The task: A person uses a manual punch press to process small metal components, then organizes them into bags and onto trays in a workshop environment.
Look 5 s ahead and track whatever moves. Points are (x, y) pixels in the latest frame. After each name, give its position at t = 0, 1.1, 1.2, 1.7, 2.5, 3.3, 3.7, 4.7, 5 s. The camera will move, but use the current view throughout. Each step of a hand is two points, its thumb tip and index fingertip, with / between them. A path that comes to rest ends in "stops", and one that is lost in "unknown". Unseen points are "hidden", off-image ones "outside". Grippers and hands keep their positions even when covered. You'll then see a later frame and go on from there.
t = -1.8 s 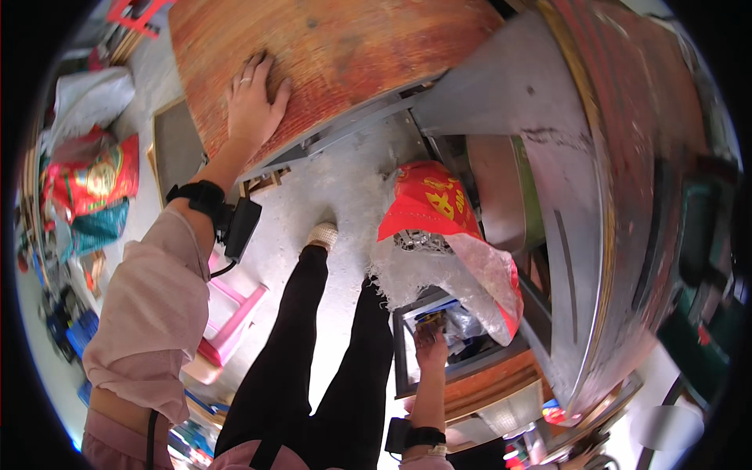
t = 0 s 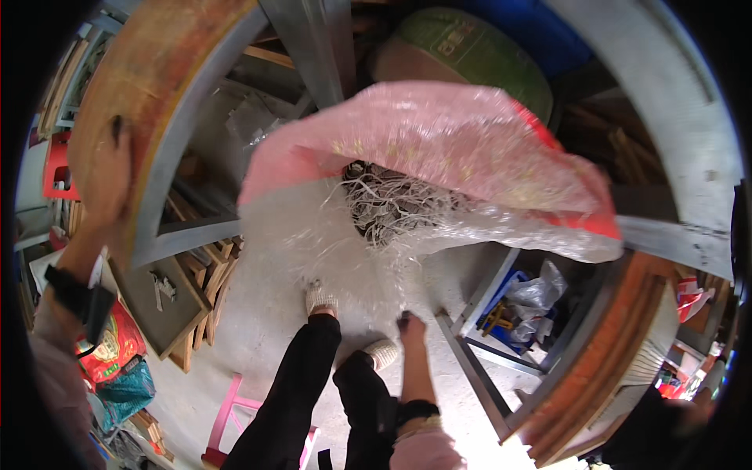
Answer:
red and clear woven sack of metal scraps: (411, 188) (398, 191) (401, 199) (375, 222) (353, 301) (309, 395) (268, 409) (219, 435) (196, 441)
left hand: (111, 124)/(99, 114) (311, 181)/(312, 206) (312, 203)/(314, 220) (289, 222)/(286, 242) (291, 370)/(289, 368) (264, 439)/(266, 441) (223, 424)/(225, 416) (216, 456)/(215, 455) outside
right hand: (400, 305)/(396, 304) (601, 173)/(589, 189) (596, 181)/(584, 200) (406, 306)/(402, 308) (385, 407)/(385, 405) (362, 457)/(360, 459) outside outside (213, 467)/(216, 463)

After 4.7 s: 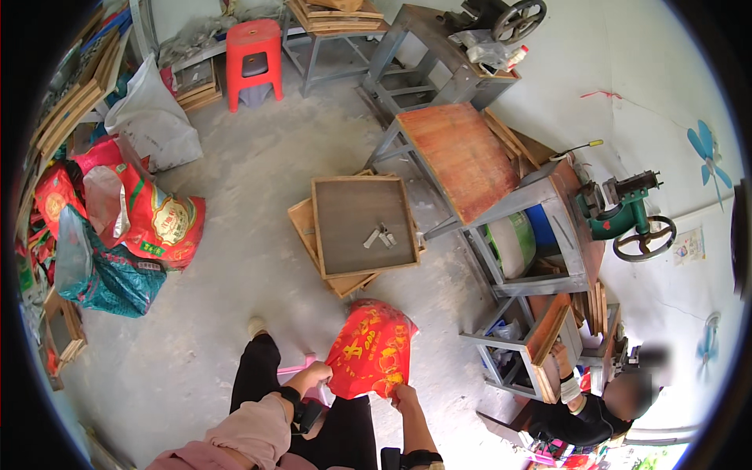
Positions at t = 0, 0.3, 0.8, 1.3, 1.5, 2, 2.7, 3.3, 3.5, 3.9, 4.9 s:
red and clear woven sack of metal scraps: (370, 348) (332, 352) (288, 362) (269, 359) (260, 347) (223, 336) (192, 307) (158, 293) (151, 294) (139, 297) (138, 321)
left hand: (329, 380)/(327, 380) (297, 395)/(295, 394) (276, 416)/(278, 415) (253, 404)/(258, 404) (241, 400)/(243, 394) (203, 363)/(205, 358) (175, 337)/(179, 334) (132, 318)/(138, 320) (120, 319)/(129, 323) (103, 323)/(112, 327) (165, 418)/(172, 416)
right hand: (392, 387)/(391, 384) (356, 375)/(354, 375) (327, 384)/(328, 382) (293, 367)/(299, 363) (283, 350)/(288, 347) (206, 318)/(212, 319) (201, 282)/(206, 281) (159, 273)/(163, 270) (153, 274)/(156, 270) (135, 272)/(139, 267) (103, 318)/(105, 311)

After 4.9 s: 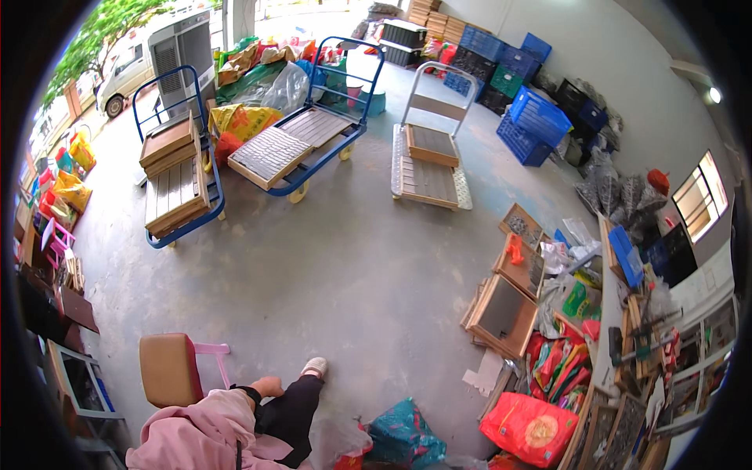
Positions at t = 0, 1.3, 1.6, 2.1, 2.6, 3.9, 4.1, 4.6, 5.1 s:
left hand: (281, 389)/(278, 388) (328, 227)/(328, 229) (303, 225)/(302, 230) (316, 140)/(314, 142) (366, 117)/(364, 120) (441, 126)/(438, 127) (449, 133)/(443, 133) (453, 142)/(447, 143) (454, 127)/(449, 128)
right hand: (372, 460)/(378, 459) (446, 296)/(445, 300) (438, 231)/(438, 235) (411, 202)/(410, 208) (417, 178)/(417, 183) (405, 149)/(401, 149) (407, 159)/(401, 159) (404, 161)/(399, 162) (398, 153)/(396, 154)

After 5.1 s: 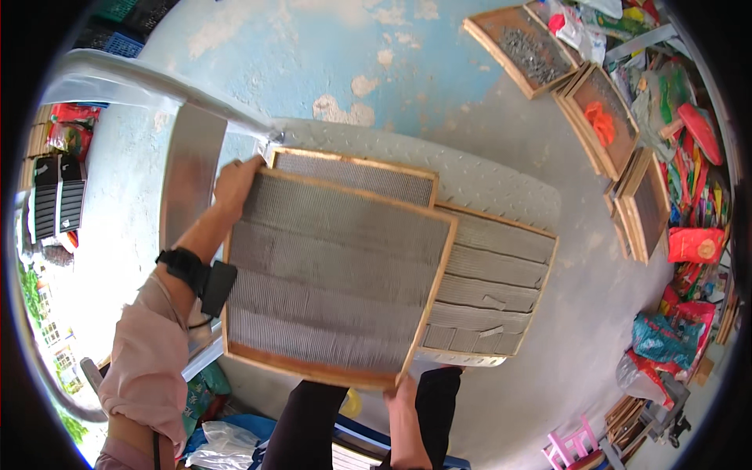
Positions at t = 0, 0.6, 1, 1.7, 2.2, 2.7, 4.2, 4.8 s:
wooden tray filled with rows of metal parts: (335, 276) (483, 451) (560, 465) outside outside (614, 464) outside outside
left hand: (259, 163)/(252, 173) (370, 439)/(368, 407) (615, 424)/(598, 402) (667, 400)/(656, 381) (669, 429)/(666, 415) (658, 436)/(657, 428) (641, 461)/(641, 454) (631, 466)/(630, 462)
right hand: (403, 371)/(399, 368) (525, 442)/(512, 437) (554, 467)/(546, 457) outside outside outside outside outside

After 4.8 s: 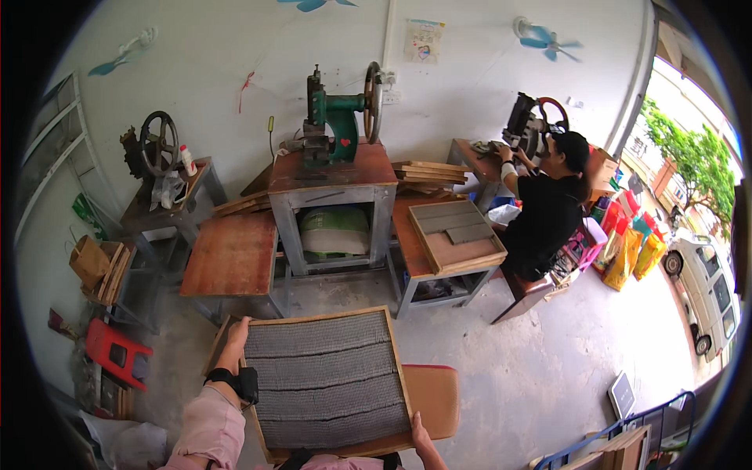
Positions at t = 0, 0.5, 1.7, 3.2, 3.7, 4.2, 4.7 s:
wooden tray filled with rows of metal parts: (327, 382) (314, 327) (236, 273) (245, 290) (245, 281) (235, 260) (232, 250)
left hand: (249, 317)/(251, 326) (246, 283)/(245, 295) (185, 311)/(192, 321) (233, 354)/(238, 365) (286, 338)/(291, 336) (233, 312)/(233, 321) (220, 288)/(222, 300)
right hand: (419, 412)/(415, 423) (409, 348)/(404, 362) (295, 246)/(307, 258) (316, 292)/(318, 298) (289, 239)/(288, 240) (281, 241)/(278, 239) (303, 253)/(304, 255)

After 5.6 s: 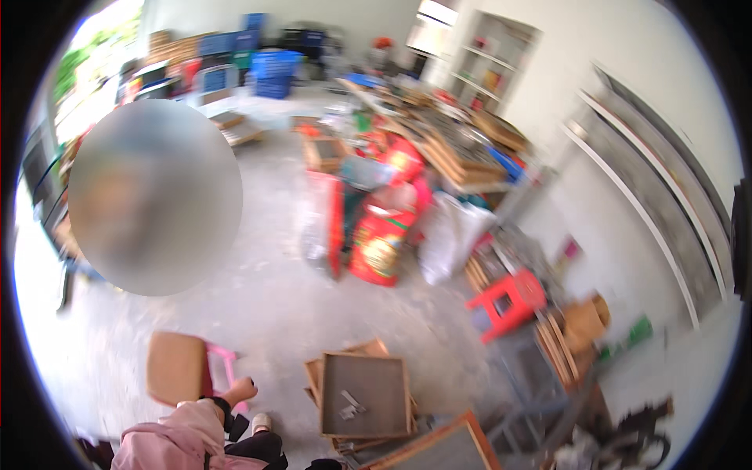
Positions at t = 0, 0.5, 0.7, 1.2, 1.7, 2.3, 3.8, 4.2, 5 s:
left hand: (258, 390)/(255, 389) (174, 400)/(177, 403) (179, 426)/(184, 430) (192, 348)/(194, 354) (206, 277)/(206, 282) (198, 210)/(199, 214) (295, 141)/(283, 145) (306, 141)/(295, 145) (319, 143)/(308, 146)
right hand: outside (281, 403)/(286, 398) (267, 375)/(272, 369) (298, 335)/(302, 332) (288, 252)/(292, 254) (271, 203)/(276, 206) (345, 150)/(348, 153) (364, 157)/(367, 158) (401, 138)/(405, 136)

